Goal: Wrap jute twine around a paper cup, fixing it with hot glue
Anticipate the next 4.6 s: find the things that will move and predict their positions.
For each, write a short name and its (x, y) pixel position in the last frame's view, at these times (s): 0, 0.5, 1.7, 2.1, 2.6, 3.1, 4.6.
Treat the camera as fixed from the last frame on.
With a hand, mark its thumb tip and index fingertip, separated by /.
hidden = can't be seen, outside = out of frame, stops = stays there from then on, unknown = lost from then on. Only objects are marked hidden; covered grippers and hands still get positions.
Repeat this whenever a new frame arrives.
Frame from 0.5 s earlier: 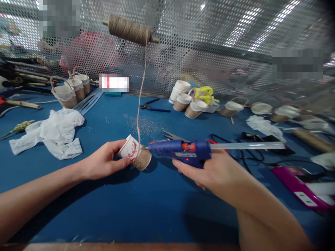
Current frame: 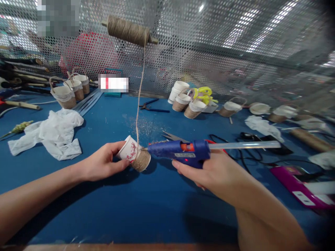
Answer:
right hand: (175, 157)/(176, 165) (177, 157)/(174, 164) (172, 161)/(188, 174) (171, 160)/(190, 173) (173, 165)/(183, 176) (177, 162)/(176, 168) (172, 158)/(189, 172)

